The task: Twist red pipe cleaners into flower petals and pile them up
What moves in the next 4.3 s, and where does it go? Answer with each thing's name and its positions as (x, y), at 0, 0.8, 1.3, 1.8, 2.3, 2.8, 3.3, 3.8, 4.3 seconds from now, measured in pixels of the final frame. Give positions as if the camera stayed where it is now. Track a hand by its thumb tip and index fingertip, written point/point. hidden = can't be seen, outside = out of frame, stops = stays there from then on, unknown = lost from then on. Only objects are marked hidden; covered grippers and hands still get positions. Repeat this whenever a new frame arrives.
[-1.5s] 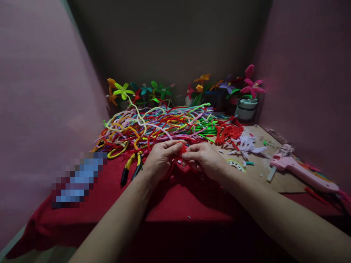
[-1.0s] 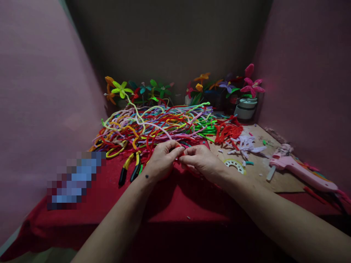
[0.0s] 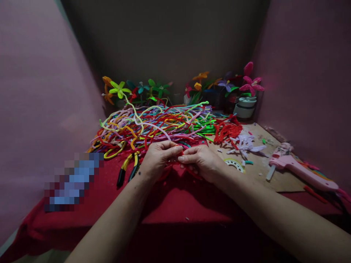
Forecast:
red pipe cleaner petal: (181, 153) (181, 153) (183, 154) (183, 150) (189, 146) (187, 147) (191, 150) (191, 152) (193, 155)
left hand: (183, 149)/(181, 152) (183, 147)/(182, 151) (183, 147)/(185, 148) (181, 141)/(182, 146) (192, 154)/(190, 156) (191, 157)/(187, 160) (192, 159)/(189, 161) (189, 149)/(190, 152) (193, 155)/(186, 162)
right hand: (178, 159)/(184, 164) (179, 158)/(185, 166) (180, 157)/(186, 165) (182, 152)/(188, 159) (186, 144)/(188, 150) (184, 146)/(186, 152) (193, 139)/(192, 146) (194, 137)/(191, 144) (193, 139)/(194, 145)

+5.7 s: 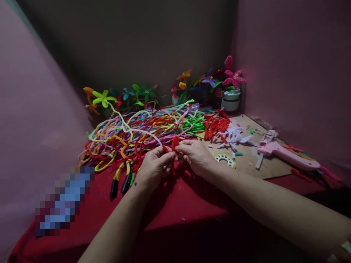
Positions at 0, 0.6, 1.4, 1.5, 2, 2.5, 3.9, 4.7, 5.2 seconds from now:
red pipe cleaner petal: (175, 148) (177, 151) (178, 149) (178, 148) (175, 151) (176, 149) (175, 147) (177, 144) (184, 138)
left hand: (176, 153)/(174, 155) (176, 155)/(175, 159) (180, 153)/(174, 160) (179, 152)/(175, 158) (175, 152)/(170, 150) (165, 144)/(161, 143) (176, 144)/(171, 152) (173, 148)/(167, 158) (163, 151)/(160, 155)
right hand: (177, 150)/(179, 154) (179, 153)/(179, 153) (179, 154)/(180, 156) (178, 153)/(180, 155) (172, 151)/(178, 156) (174, 151)/(179, 155) (172, 156)/(178, 161) (175, 145)/(179, 150) (181, 136)/(185, 140)

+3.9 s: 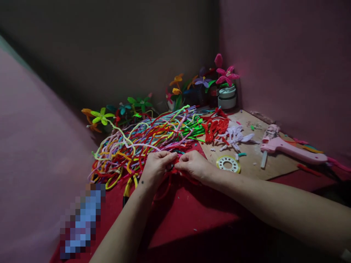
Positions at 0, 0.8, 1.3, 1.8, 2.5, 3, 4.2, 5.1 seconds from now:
red pipe cleaner petal: (178, 158) (180, 154) (186, 147) (185, 147) (183, 150) (182, 152) (181, 152) (180, 155)
scissors with yellow and red handles: (165, 184) (165, 184) (165, 184) (162, 182) (162, 181) (172, 176) (162, 177) (172, 173)
left hand: (178, 155)/(175, 163) (176, 159)/(172, 169) (167, 164)/(165, 166) (156, 186)/(158, 181) (160, 183)/(165, 176) (170, 180)/(176, 168) (165, 175)/(164, 174) (167, 178)/(168, 172)
right hand: (177, 167)/(182, 172) (178, 156)/(182, 160) (183, 146)/(187, 149) (183, 148)/(185, 148) (181, 152)/(185, 153) (181, 159)/(185, 156) (178, 154)/(182, 155) (180, 162)/(181, 158)

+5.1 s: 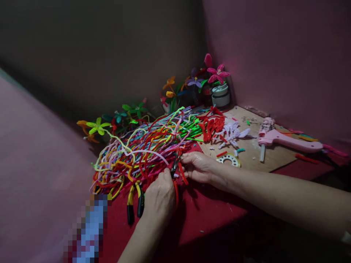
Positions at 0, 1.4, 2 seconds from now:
red pipe cleaner petal: (180, 158) (172, 156) (171, 143)
scissors with yellow and red handles: (174, 177) (167, 185) (167, 185)
left hand: (169, 182)/(170, 176) (173, 157)/(173, 157) (175, 145)/(174, 149)
right hand: (181, 164)/(181, 160) (174, 164)/(178, 170) (175, 155)/(177, 164)

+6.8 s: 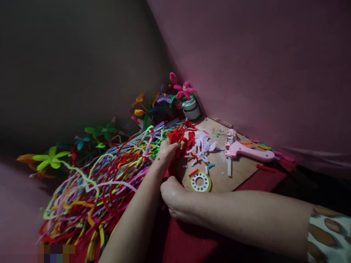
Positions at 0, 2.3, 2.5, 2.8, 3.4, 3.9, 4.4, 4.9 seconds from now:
scissors with yellow and red handles: hidden hidden (132, 224) (132, 224) (135, 221) (130, 240) (130, 215) (130, 206)
left hand: (180, 145)/(177, 150) (169, 141)/(170, 142) (151, 154)/(154, 155) (123, 212)/(123, 206) (128, 234)/(134, 221) (122, 254)/(131, 238) (124, 220)/(125, 218) (121, 210)/(125, 207)

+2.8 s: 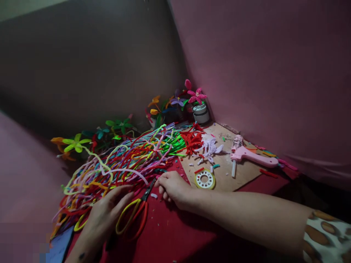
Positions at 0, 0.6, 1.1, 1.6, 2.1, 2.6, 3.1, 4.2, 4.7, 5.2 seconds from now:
scissors with yellow and red handles: (139, 208) (142, 207) (137, 221) (137, 201) (138, 194) hidden hidden (126, 204) stops
orange pipe cleaner: hidden hidden hidden hidden hidden hidden hidden (55, 233) outside hidden
left hand: (134, 195)/(134, 191) (135, 216)/(140, 207) (130, 232)/(138, 221) (132, 204)/(133, 204) (130, 196)/(133, 194) (137, 198)/(139, 196) (136, 201)/(141, 189) (43, 261)/(39, 262) outside unknown
right hand: (161, 183)/(156, 187) (156, 191)/(151, 198) (161, 178)/(158, 175) (159, 185)/(155, 186) (154, 201)/(148, 204) (154, 203)/(151, 201) (149, 213)/(150, 220) (152, 220)/(153, 227) (152, 220)/(153, 226) (146, 219)/(144, 221)

